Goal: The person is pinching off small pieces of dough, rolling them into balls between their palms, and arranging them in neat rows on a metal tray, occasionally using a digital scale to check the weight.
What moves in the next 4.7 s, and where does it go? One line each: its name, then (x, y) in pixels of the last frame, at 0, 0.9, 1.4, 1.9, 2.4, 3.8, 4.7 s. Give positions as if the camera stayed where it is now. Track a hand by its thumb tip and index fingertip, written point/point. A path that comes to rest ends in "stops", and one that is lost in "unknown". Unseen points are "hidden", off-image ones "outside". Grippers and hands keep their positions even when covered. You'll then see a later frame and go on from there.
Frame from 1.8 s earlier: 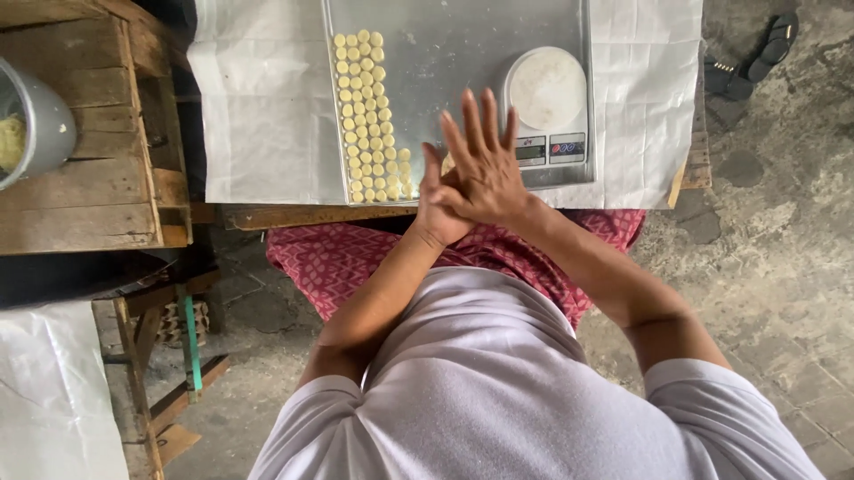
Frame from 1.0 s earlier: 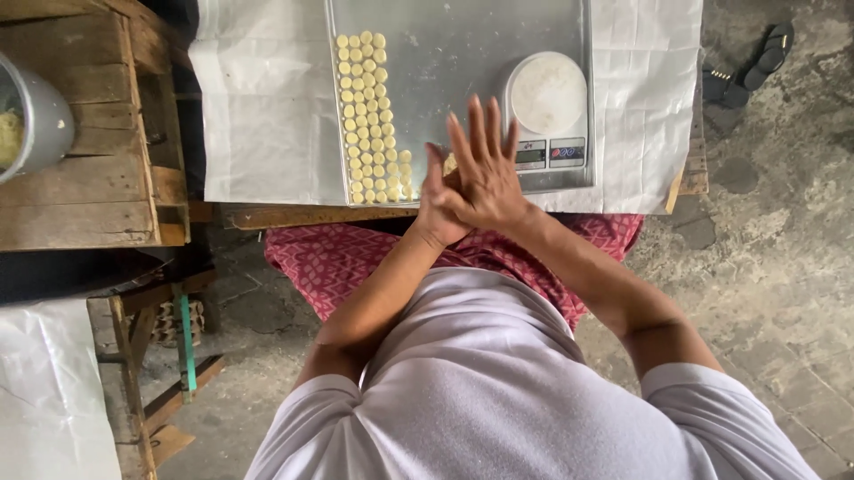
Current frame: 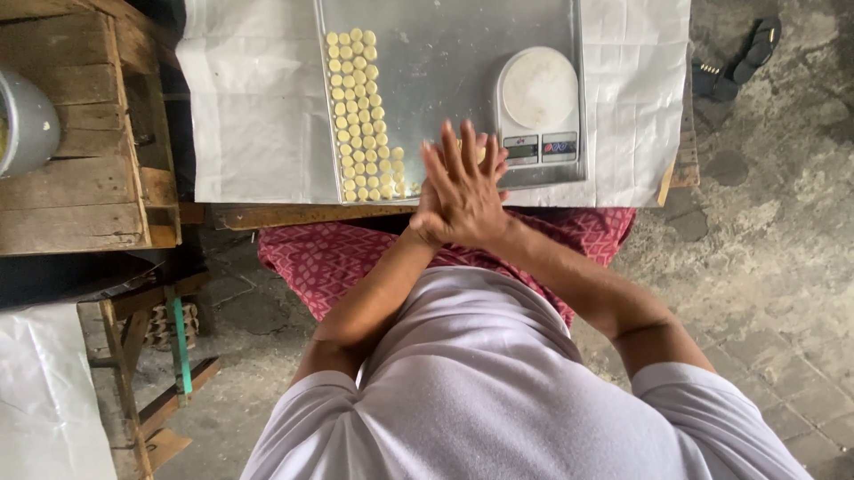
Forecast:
small yellow dough piece: hidden hidden hidden (483, 163) (478, 157) (470, 159) (449, 162)
left hand: (424, 149)/(480, 134) (401, 143)/(463, 126) (407, 141)/(459, 120) (450, 148)/(472, 134) (478, 160)/(480, 145) (459, 156)/(470, 159) (442, 160)/(451, 155)
right hand: (426, 222)/(443, 147) (434, 203)/(435, 154) (452, 177)/(456, 170) (480, 162)/(476, 163) (477, 165)/(471, 155) (477, 164)/(476, 160) (450, 169)/(456, 158)

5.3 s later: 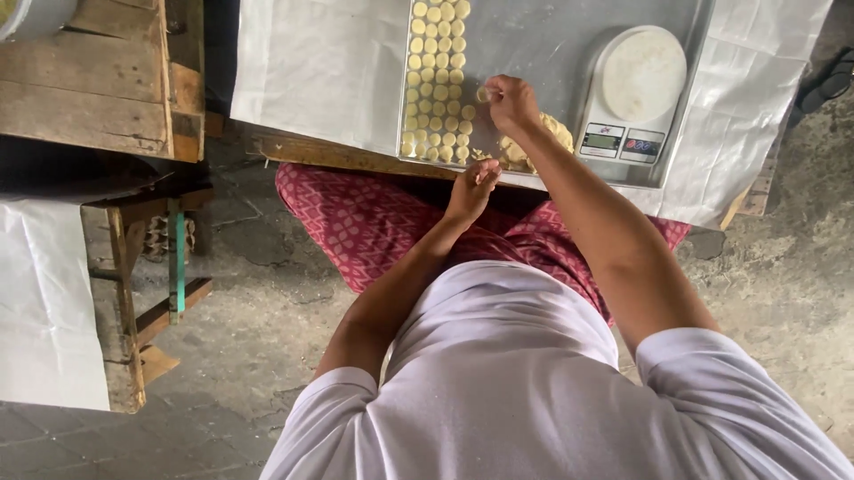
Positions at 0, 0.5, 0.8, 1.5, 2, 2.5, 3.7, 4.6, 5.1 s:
small yellow dough piece: hidden hidden hidden hidden (532, 160) (554, 169) (641, 44) (644, 65) (527, 156)
left hand: (497, 172)/(496, 164) (492, 169)/(491, 162) (490, 168)/(490, 161) (490, 166)/(489, 158) (539, 158)/(532, 160) (512, 150)/(507, 139) (515, 166)/(511, 156) (513, 163)/(512, 153) (525, 154)/(525, 153)
right hand: (498, 100)/(486, 88) (486, 92)/(471, 90) (516, 105)/(508, 100) (544, 157)/(542, 152) (543, 166)/(541, 158) (554, 172)/(553, 164) (648, 80)/(648, 72) (643, 70)/(644, 55) (535, 159)/(532, 150)

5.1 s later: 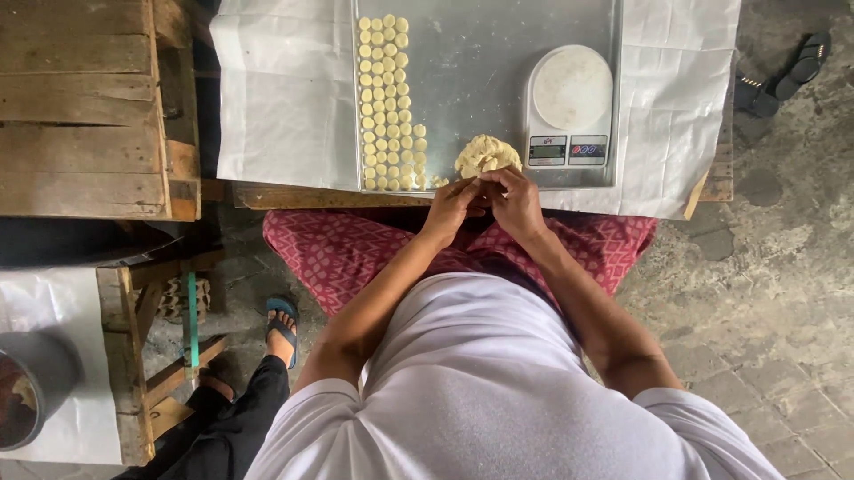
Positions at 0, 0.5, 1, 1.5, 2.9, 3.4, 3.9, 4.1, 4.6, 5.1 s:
left hand: (479, 180)/(483, 180) (478, 188)/(484, 186) (469, 191)/(474, 191) (466, 191)/(470, 183) (419, 173)/(479, 150) (419, 231)/(430, 149) (444, 190)/(454, 114) (412, 164)/(465, 134) (422, 191)/(460, 145) (460, 171)/(485, 136)
right hand: (486, 181)/(480, 174) (483, 187)/(474, 174) (475, 191)/(471, 183) (474, 201)/(470, 182) (442, 202)/(458, 127) (440, 200)/(464, 126) (449, 184)/(466, 119) (456, 202)/(466, 140) (452, 196)/(465, 133) (428, 211)/(440, 119)

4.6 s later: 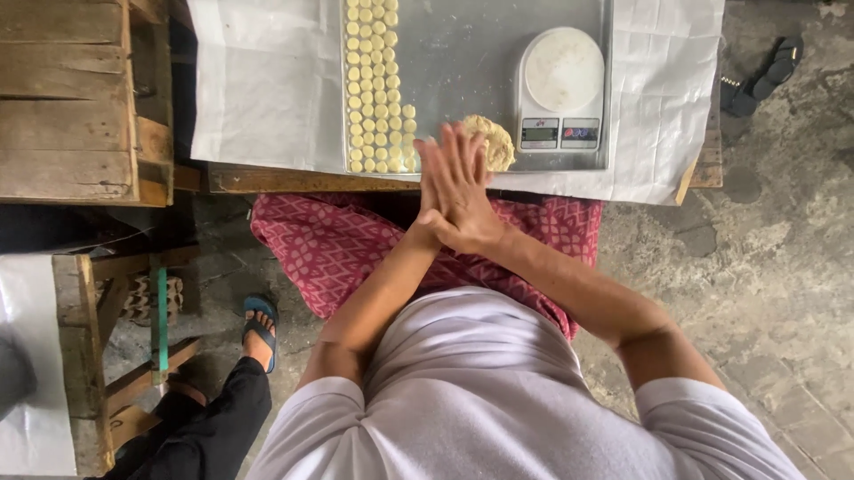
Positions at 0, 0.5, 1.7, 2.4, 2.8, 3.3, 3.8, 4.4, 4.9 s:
left hand: (414, 172)/(453, 126) (453, 153)/(477, 120) (413, 172)/(454, 115) (408, 173)/(452, 126) (431, 148)/(484, 125) (398, 175)/(442, 121) (423, 184)/(455, 128) (421, 190)/(447, 128) (408, 139)/(467, 117)
right hand: (445, 177)/(458, 112) (420, 193)/(432, 98) (433, 164)/(445, 92) (439, 193)/(456, 128) (427, 178)/(446, 108) (441, 199)/(455, 130) (443, 178)/(457, 113) (442, 168)/(452, 101) (457, 183)/(457, 167)

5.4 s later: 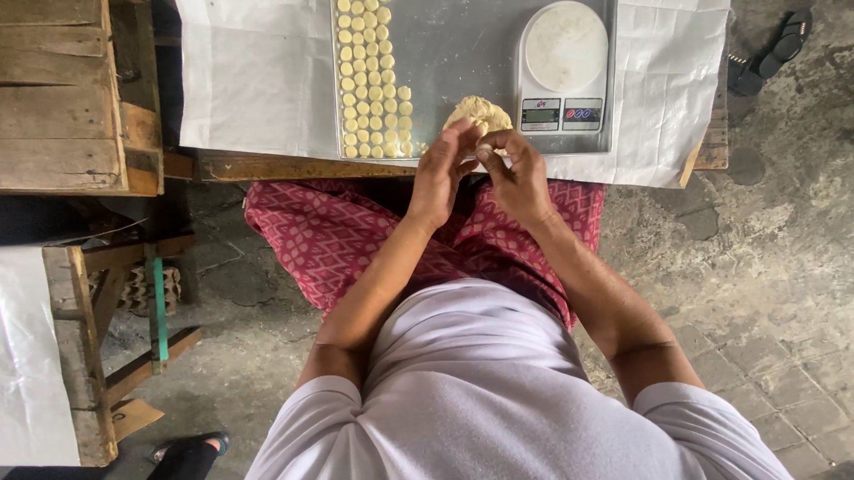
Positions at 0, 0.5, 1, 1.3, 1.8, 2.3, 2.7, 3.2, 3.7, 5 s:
small yellow dough piece: (483, 149) (482, 146) (477, 150) (478, 153) (466, 154) (436, 91) (416, 85) (406, 88) stops
left hand: (445, 132)/(468, 116) (480, 149)/(484, 142) (478, 148)/(478, 139) (476, 153)/(477, 153) (463, 154)/(468, 158) (458, 165)/(453, 154) (455, 161)/(452, 152) (457, 161)/(453, 152) (459, 159)/(458, 152) (480, 155)/(475, 144)
right hand: (479, 153)/(478, 151) (482, 154)/(492, 133) (482, 158)/(483, 153) (484, 157)/(480, 155) (474, 158)/(471, 155) (444, 92)/(446, 89) (425, 82)/(422, 85) (443, 98)/(441, 87) (482, 149)/(488, 135) (489, 167)/(489, 158)

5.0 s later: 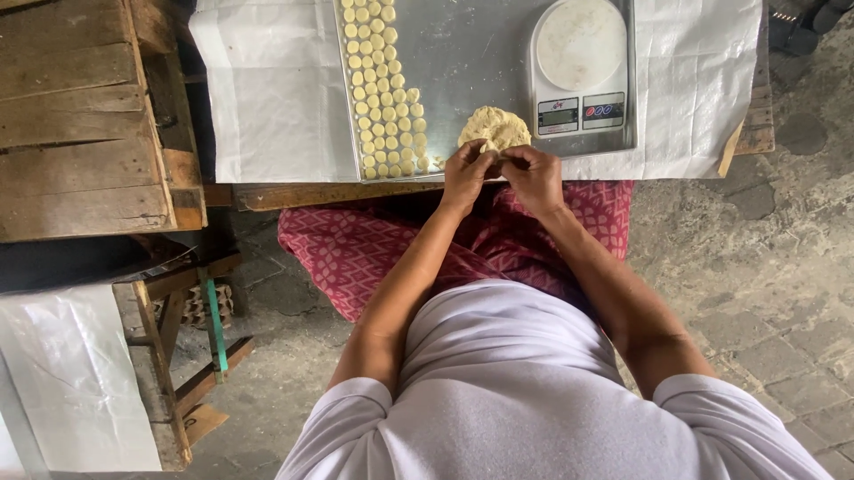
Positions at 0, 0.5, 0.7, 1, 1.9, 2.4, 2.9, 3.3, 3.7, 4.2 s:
small yellow dough piece: (499, 155) (528, 135) (545, 117) (578, 56) (586, 48) (586, 48) (580, 61) (500, 149) (492, 160) (489, 163)
left hand: (493, 151)/(489, 140) (477, 135)/(472, 127) (492, 145)/(483, 129) (491, 159)/(482, 141) (482, 163)/(482, 149) (480, 163)/(480, 151) (476, 163)/(475, 150) (486, 157)/(489, 149) (488, 160)/(496, 162) (485, 170)/(490, 161)
right hand: (502, 163)/(500, 154) (539, 132)/(538, 127) (548, 112)/(555, 105) (574, 56)/(582, 45) (546, 141)/(545, 138) (561, 101)/(561, 98) (583, 65)/(576, 55) (507, 146)/(505, 138) (494, 170)/(490, 156) (488, 172)/(491, 163)

